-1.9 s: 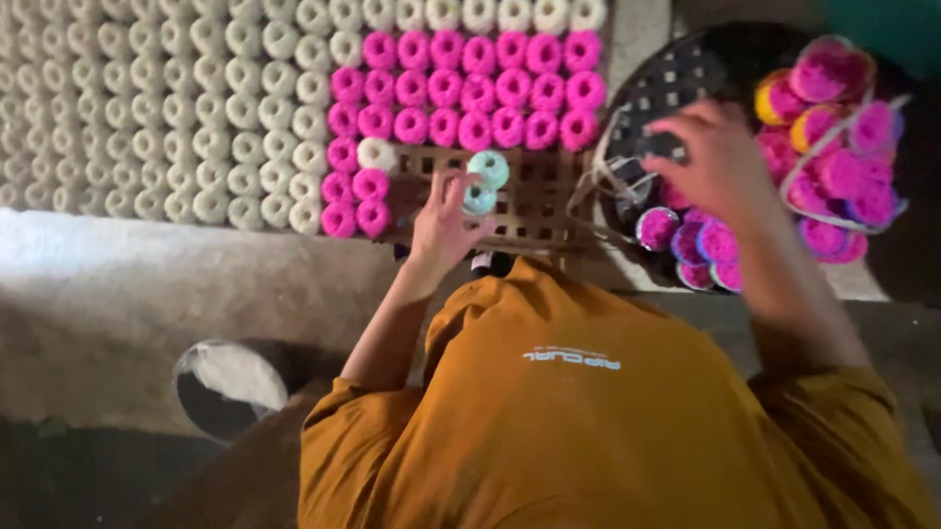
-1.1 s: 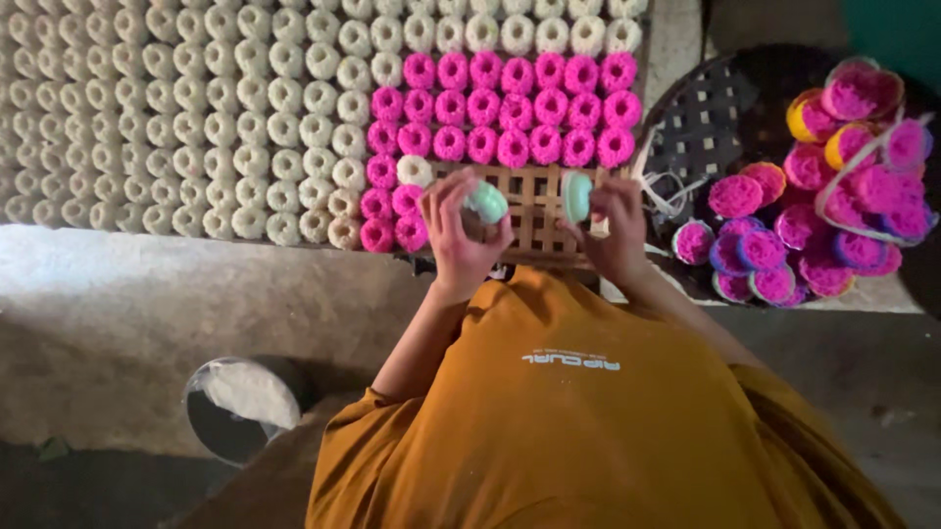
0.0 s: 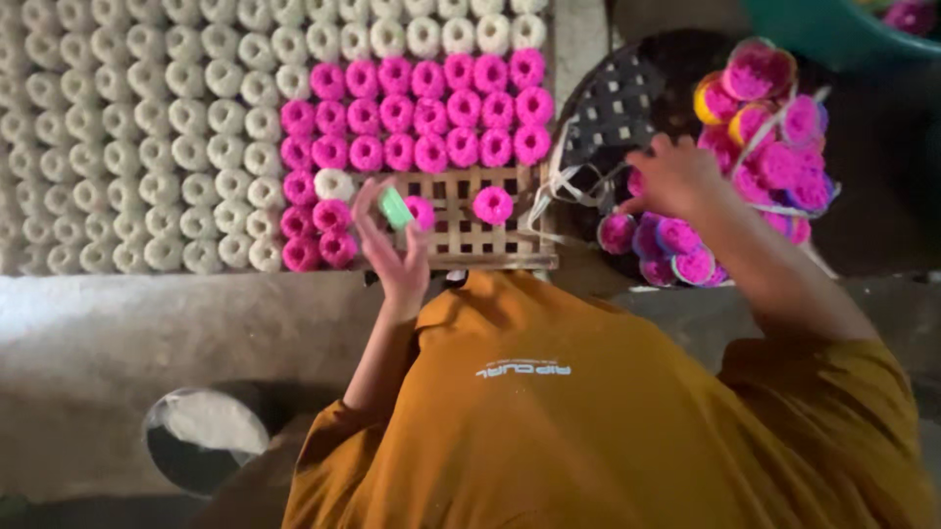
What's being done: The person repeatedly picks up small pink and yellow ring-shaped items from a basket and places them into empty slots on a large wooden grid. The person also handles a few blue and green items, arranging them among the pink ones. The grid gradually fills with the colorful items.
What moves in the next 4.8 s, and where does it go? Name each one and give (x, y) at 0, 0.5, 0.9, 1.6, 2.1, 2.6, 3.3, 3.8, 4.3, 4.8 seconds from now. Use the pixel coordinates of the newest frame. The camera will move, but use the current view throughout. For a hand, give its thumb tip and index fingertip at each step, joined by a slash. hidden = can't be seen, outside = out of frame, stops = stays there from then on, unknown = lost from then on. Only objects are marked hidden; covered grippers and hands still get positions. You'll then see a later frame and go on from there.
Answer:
mint green mold: (394, 207) (547, 203) (446, 208) (456, 215) (433, 208) (441, 235) (633, 117) hidden hidden hidden
yellow mold: hidden (598, 201) (584, 201) (591, 228) (591, 228) (591, 228) hidden hidden hidden hidden
mint green mold: hidden hidden hidden (632, 184) (535, 221) (596, 216) (640, 111) hidden hidden hidden
pink ring: (493, 206) (493, 206) (493, 206) (493, 206) (493, 206) (493, 206) (493, 206) (493, 206) (493, 206) (451, 203)
pink ring: (418, 215) (418, 215) (418, 215) (418, 215) (418, 215) (418, 215) (418, 215) (417, 214) (424, 220) (391, 191)
pink ring: hidden (574, 187) (484, 210) hidden hidden (378, 186) stops
pink ring: hidden hidden hidden hidden (591, 165) (591, 165) (591, 165) (591, 165) (591, 147) (405, 186)
left hand: (418, 214)/(384, 178) (526, 177)/(559, 171) (458, 223)/(470, 182) (476, 216)/(479, 188) (459, 207)/(452, 190) (455, 217)/(448, 181) (543, 216)/(520, 151) (415, 208)/(405, 186) (433, 211)/(415, 204) (397, 181)/(389, 167)
right hand: (634, 200)/(638, 156) (569, 227)/(566, 151) (557, 209)/(562, 141) (646, 170)/(648, 162) (535, 250)/(549, 221) (583, 232)/(608, 182) (645, 118)/(660, 93) (707, 75)/(722, 60) (640, 129)/(649, 100) (438, 170)/(441, 145)

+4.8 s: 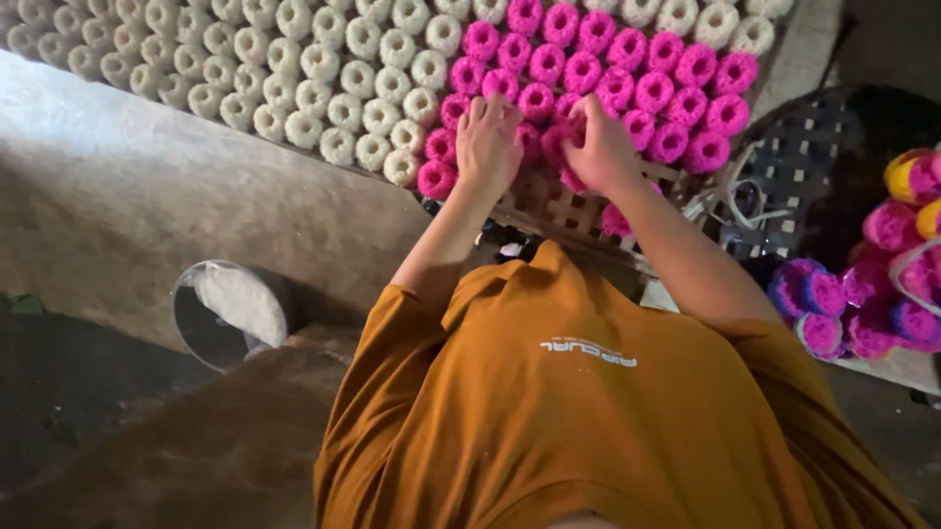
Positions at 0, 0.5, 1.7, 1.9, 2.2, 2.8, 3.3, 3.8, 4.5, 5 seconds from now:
pink ring: (611, 178) (572, 158) (622, 159) (603, 150) (629, 176) stops
pink ring: (617, 220) (617, 220) (607, 202) (599, 212) (591, 176) (641, 159) (679, 191) stops
blue mold: hidden hidden (769, 256) (769, 256) (769, 256) (769, 256) (743, 230) (715, 202) (567, 225) (573, 219)
blue mold: hidden hidden (793, 268) (793, 268) (793, 268) (793, 268) (758, 246) (794, 220) (596, 229) (641, 240)
left hand: (516, 135)/(516, 118) (526, 135)/(530, 121) (587, 217)/(585, 174) (577, 226)/(575, 188) (584, 195)/(589, 169) (581, 174)/(584, 143) (689, 258)/(685, 222) (684, 198)/(686, 182) (565, 238)/(566, 191) (574, 232)/(567, 185)
right hand: (561, 138)/(576, 114) (584, 135)/(584, 122) (619, 156)/(627, 145) (597, 144)/(606, 131) (620, 156)/(614, 152) (625, 162)/(633, 136) (741, 265)/(752, 214) (756, 243)/(778, 191) (588, 261)/(604, 223) (631, 259)/(654, 234)

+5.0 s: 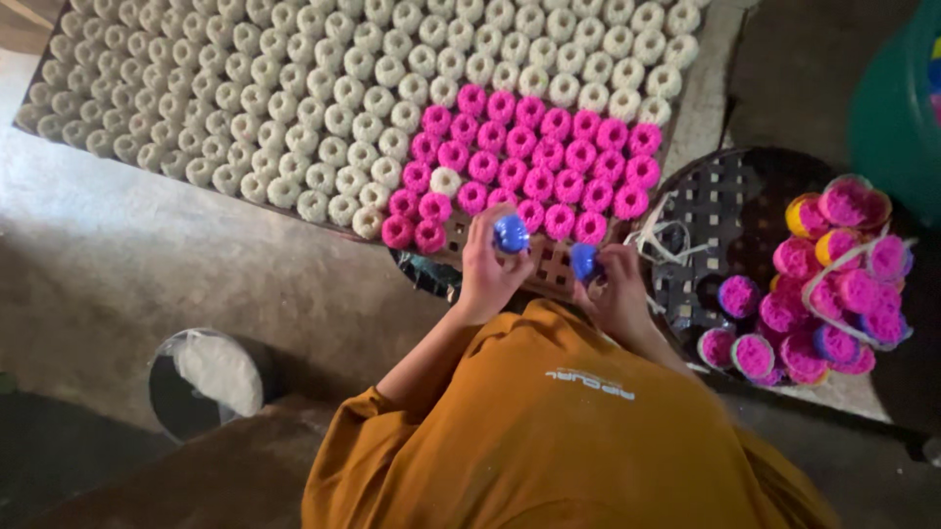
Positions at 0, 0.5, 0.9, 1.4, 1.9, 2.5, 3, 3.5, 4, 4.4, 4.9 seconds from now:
blue mold: (509, 234) (494, 248) (500, 259) (491, 228) (470, 224) (459, 210) (410, 196) (355, 226) (375, 180) (693, 137) hidden
blue mold: (584, 263) (612, 263) (810, 167) hidden hidden hidden hidden hidden hidden hidden hidden
pink ring: hidden (559, 264) (559, 264) (559, 264) (550, 234) (595, 198) (586, 198) (573, 211) stops
pink ring: hidden hidden hidden hidden hidden (482, 221) (482, 221) (452, 208) (611, 194) stops
blue mold: (738, 295) (738, 295) (738, 295) (738, 295) (738, 295) (738, 295) (738, 295) (738, 295) (738, 295) (738, 295) (668, 252)
pink ring: (738, 295) (738, 295) (738, 295) (738, 295) (738, 295) (738, 295) (738, 295) (738, 295) (738, 295) (738, 295) (700, 264)
left hand: (521, 255)/(511, 212) (517, 257)/(520, 238) (508, 263)/(511, 231) (502, 255)/(508, 229) (482, 245)/(477, 215) (474, 232)/(470, 198) (427, 214)/(405, 179) (368, 233)/(354, 206) (407, 196)/(385, 159) (542, 251)/(543, 199) (657, 278)/(675, 227)
right hand: (580, 284)/(596, 259) (598, 284)/(616, 260) (746, 197)/(807, 179) (625, 212)/(641, 213) (556, 261)/(553, 238) (607, 207)/(624, 183) (578, 214)/(585, 189) (475, 215)/(473, 191) (443, 183)/(445, 167) (672, 142)/(710, 105) (679, 254)/(685, 224)

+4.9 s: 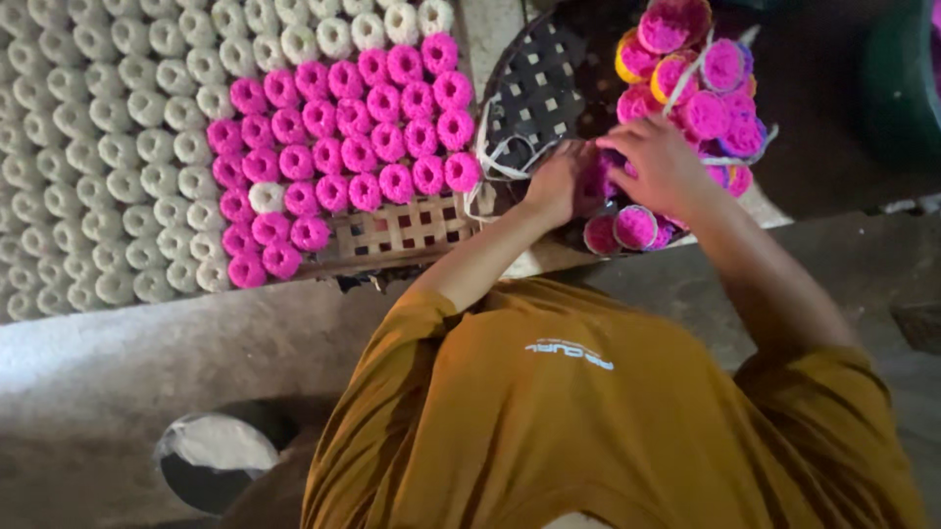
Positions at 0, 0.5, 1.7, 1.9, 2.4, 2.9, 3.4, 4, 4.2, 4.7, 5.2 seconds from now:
blue mold: (595, 176) (536, 187) (421, 249) (455, 277) (476, 275) (472, 270) (590, 241) (642, 221) (607, 214) (607, 215) (595, 213)
pink ring: (576, 195) (552, 183) (470, 233) (463, 228) (473, 244) stops
mint green mold: (603, 234) (603, 234) (603, 234) (603, 234) (603, 234) (603, 234) (603, 234) (654, 204) (602, 201) (607, 204) (596, 201)
pink ring: (603, 234) (603, 234) (603, 234) (603, 234) (603, 234) (603, 234) (603, 234) (654, 204) (603, 200) (621, 205) (611, 200)
mint green mold: (635, 226) (635, 226) (635, 226) (635, 226) (635, 226) (635, 226) (774, 229) (728, 196) (686, 183) (715, 167) (715, 167)
pink ring: (635, 226) (635, 226) (635, 226) (635, 226) (635, 226) (635, 226) (677, 213) (728, 196) (698, 180) (718, 168) (718, 168)
left hand: (601, 200)/(598, 141) (530, 202)/(544, 158) (443, 264)/(418, 209) (475, 278)/(468, 250) (488, 280)/(479, 243) (490, 278)/(476, 235) (579, 240)/(587, 215) (632, 201)/(637, 181) (576, 208)/(572, 178) (582, 203)/(587, 186) (577, 196)/(576, 186)
right hand: (610, 170)/(602, 137) (572, 193)/(564, 169) (475, 227)/(478, 207) (477, 212)/(477, 193) (470, 173)/(465, 164) (479, 191)/(468, 169) (726, 252)/(759, 192) (675, 234)/(683, 178) (644, 204)/(644, 162) (615, 215)/(609, 199) (616, 210)/(614, 196)

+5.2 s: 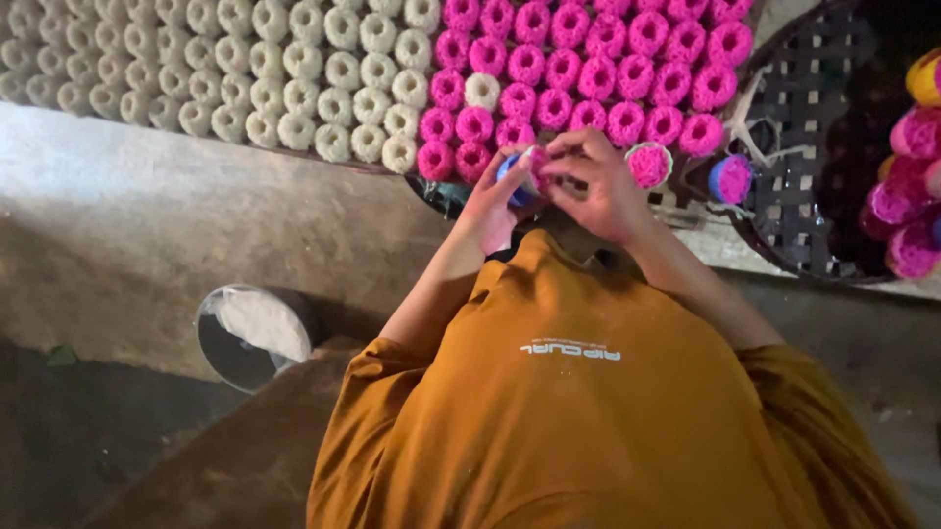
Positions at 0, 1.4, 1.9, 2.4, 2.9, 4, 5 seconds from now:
blue mold: (512, 178) (512, 185) (521, 182) (531, 179) (487, 149) (582, 215) (524, 162)
mint green mold: (528, 169) (531, 166) (558, 199) (544, 184) (503, 153) (593, 211) (543, 164)
pink ring: (541, 172) (582, 175) stops
mint green mold: (648, 165) (660, 166) (571, 203) (552, 185) (513, 152) (595, 206) (550, 161)
pink ring: (648, 165) hidden (585, 205) (579, 182) (586, 188) (553, 240) (553, 240)
blue mold: (728, 179) (728, 179) (728, 179) (728, 179) (728, 179) (659, 228) (580, 184)
pink ring: (734, 179) (734, 179) (734, 179) (734, 179) (734, 179) (638, 210) (591, 156)
left hand: (522, 162)/(527, 153) (513, 151)/(523, 136) (562, 185)/(585, 171) (548, 187)/(549, 162) (521, 155)/(507, 126) (580, 177)/(610, 179) (565, 173)/(553, 144)
right hand: (550, 187)/(549, 170) (611, 153)/(655, 121) (573, 229)/(594, 184) (596, 167)/(597, 162) (586, 172)/(601, 149) (608, 231)/(621, 182) (602, 156)/(607, 138)

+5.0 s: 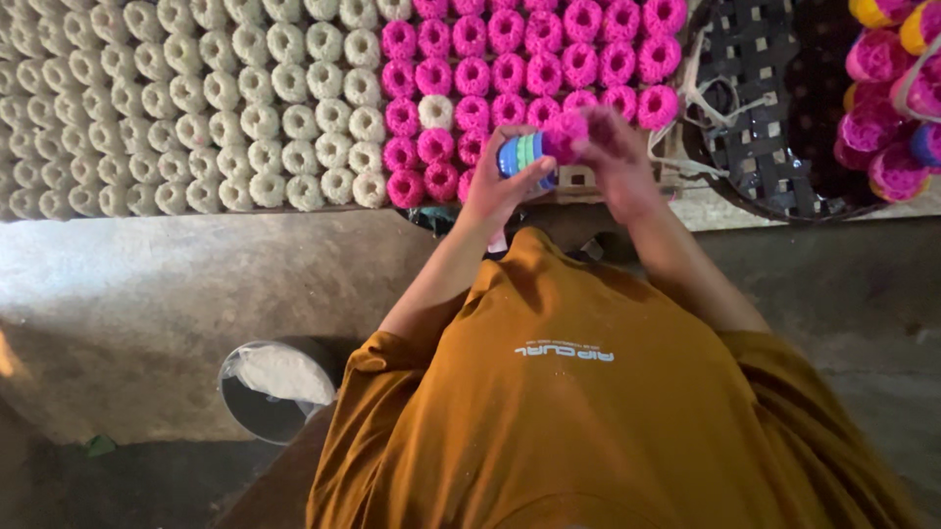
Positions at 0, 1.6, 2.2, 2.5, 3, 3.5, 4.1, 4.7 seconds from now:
pink ring: (566, 137) (499, 206) (499, 206) (499, 206) (499, 206) (499, 206) (499, 206) hidden
bunch of yellow and pink molds: hidden (781, 74) (734, 70) (618, 195) (537, 241) (507, 224) (448, 213) (492, 215)
pink ring: hidden hidden hidden (637, 180) (559, 214) (560, 180) (543, 220) hidden
left hand: (550, 161)/(534, 136) (604, 186)/(616, 181) (637, 159)/(657, 145) (584, 167)/(616, 145) (533, 233)/(542, 200) (507, 211)/(508, 187) (439, 205)/(445, 181) (492, 203)/(504, 178)

